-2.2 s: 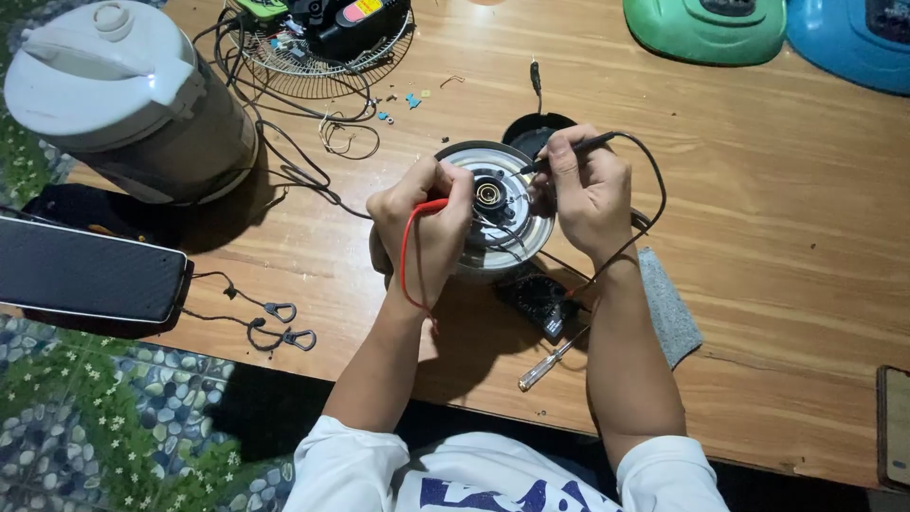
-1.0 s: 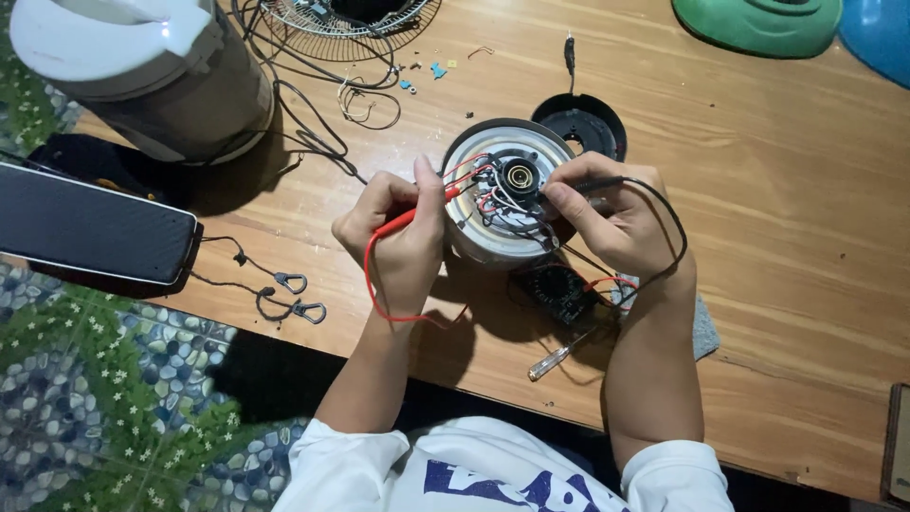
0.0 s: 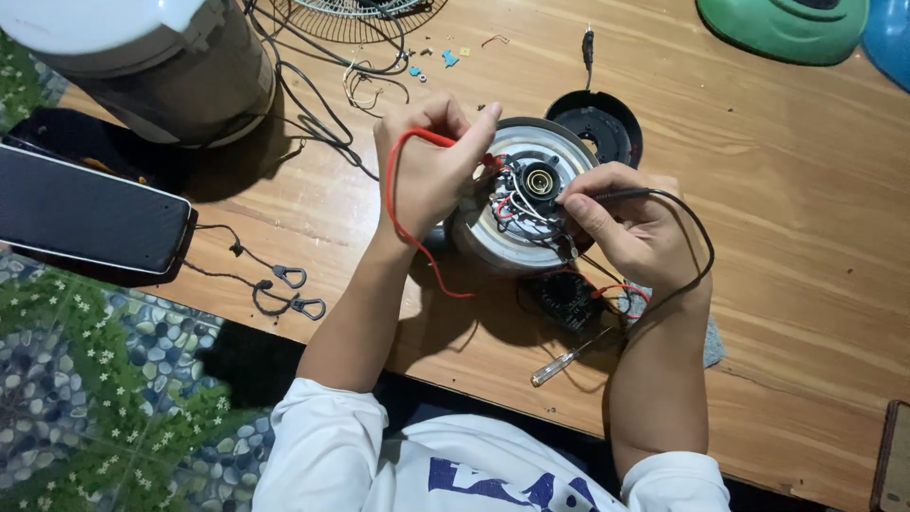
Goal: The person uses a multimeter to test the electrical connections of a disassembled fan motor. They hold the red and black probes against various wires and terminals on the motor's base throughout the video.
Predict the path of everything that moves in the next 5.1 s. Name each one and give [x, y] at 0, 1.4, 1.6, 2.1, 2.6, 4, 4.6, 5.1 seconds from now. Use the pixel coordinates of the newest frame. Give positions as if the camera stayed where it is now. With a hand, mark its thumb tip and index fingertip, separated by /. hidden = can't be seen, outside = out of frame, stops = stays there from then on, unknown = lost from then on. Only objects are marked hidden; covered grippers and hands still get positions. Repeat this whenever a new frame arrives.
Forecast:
left hand: [492, 108]/[465, 156] [499, 134]/[464, 163] [499, 132]/[461, 161] [492, 129]/[473, 155] [485, 129]/[474, 151] [484, 129]/[476, 153] [483, 127]/[470, 153] [496, 125]/[478, 154]
right hand: [571, 197]/[566, 204] [564, 202]/[562, 212] [569, 203]/[564, 214] [568, 198]/[558, 202] [565, 195]/[554, 195] stops

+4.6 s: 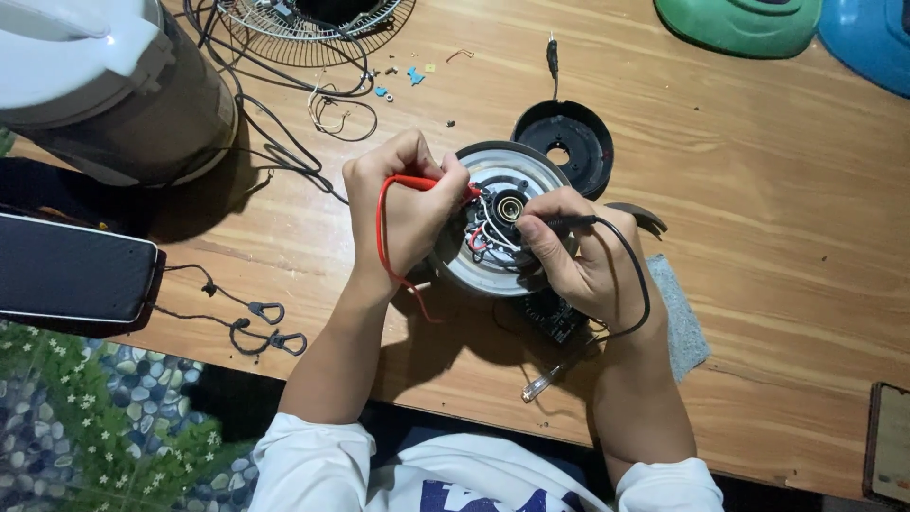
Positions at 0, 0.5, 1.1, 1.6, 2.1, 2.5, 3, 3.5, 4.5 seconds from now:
left hand: [447, 158]/[436, 186] [459, 156]/[444, 187] [458, 158]/[445, 189] [458, 157]/[442, 188] [456, 157]/[442, 188] [455, 155]/[444, 186] [450, 161]/[438, 191] [488, 147]/[462, 192] [450, 159]/[443, 186]

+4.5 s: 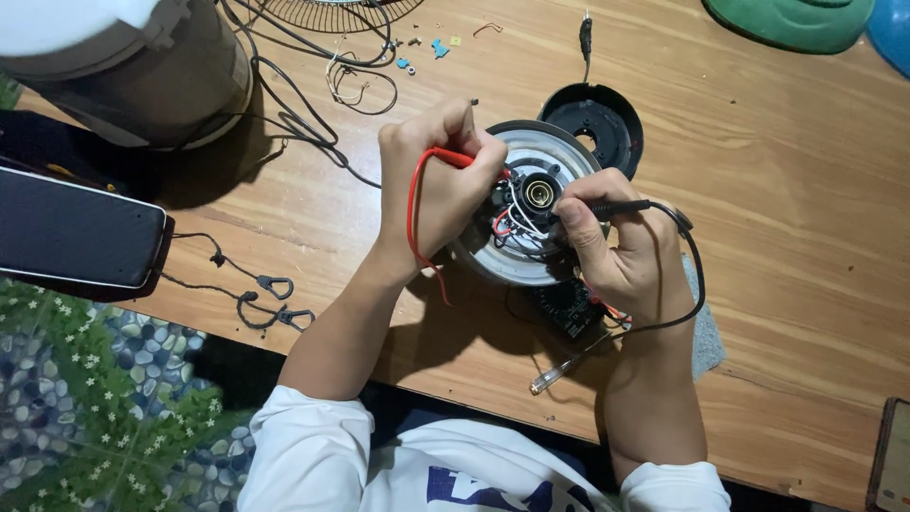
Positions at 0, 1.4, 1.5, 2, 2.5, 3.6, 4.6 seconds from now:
black multimeter probe: [604, 209] [602, 211] [603, 212] [602, 212] [588, 217] [594, 216] [599, 213]

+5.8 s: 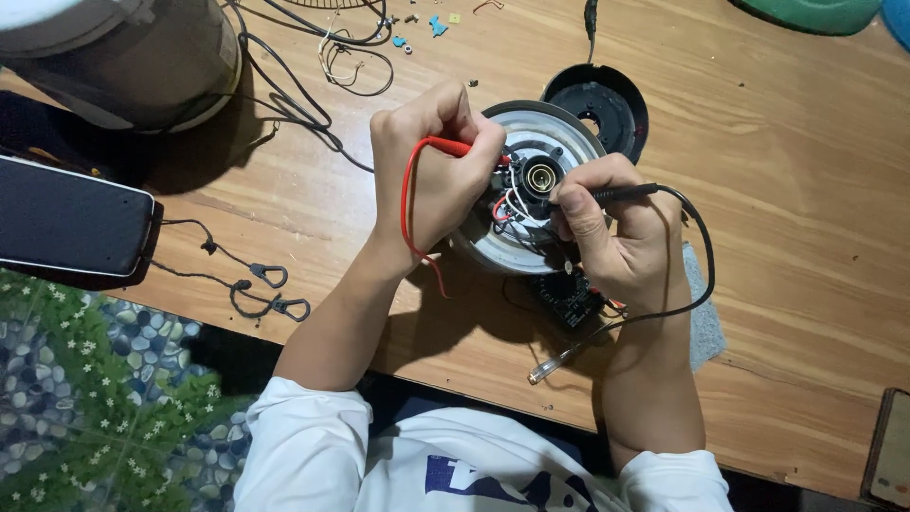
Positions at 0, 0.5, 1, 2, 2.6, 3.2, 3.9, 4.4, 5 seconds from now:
left hand: [483, 129]/[453, 155] [484, 129]/[455, 156] [485, 127]/[456, 153] [481, 125]/[456, 152] [480, 126]/[454, 154] [483, 123]/[460, 151] [485, 124]/[464, 154] [480, 131]/[457, 156] [466, 120]/[435, 155]

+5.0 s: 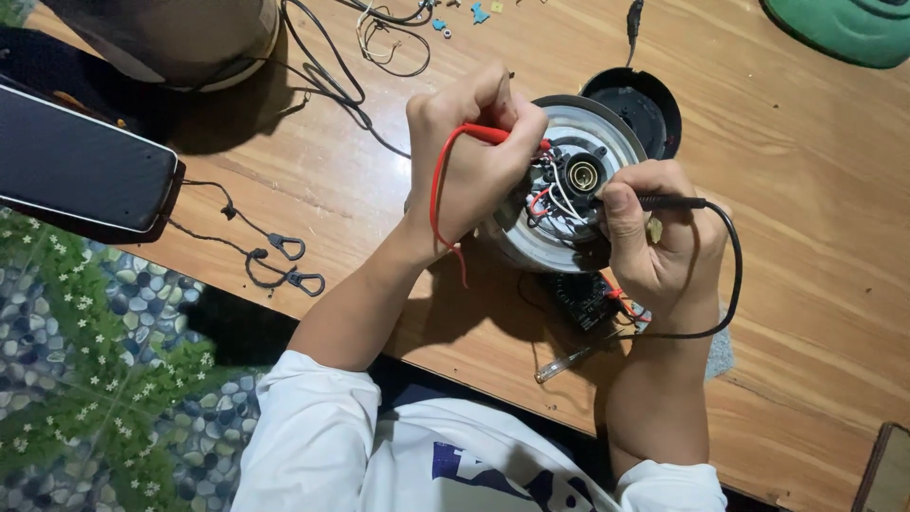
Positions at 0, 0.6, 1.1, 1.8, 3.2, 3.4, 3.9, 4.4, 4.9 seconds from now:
left hand: [520, 107]/[488, 138] [528, 121]/[499, 152] [508, 111]/[482, 152] [542, 108]/[503, 147] stops

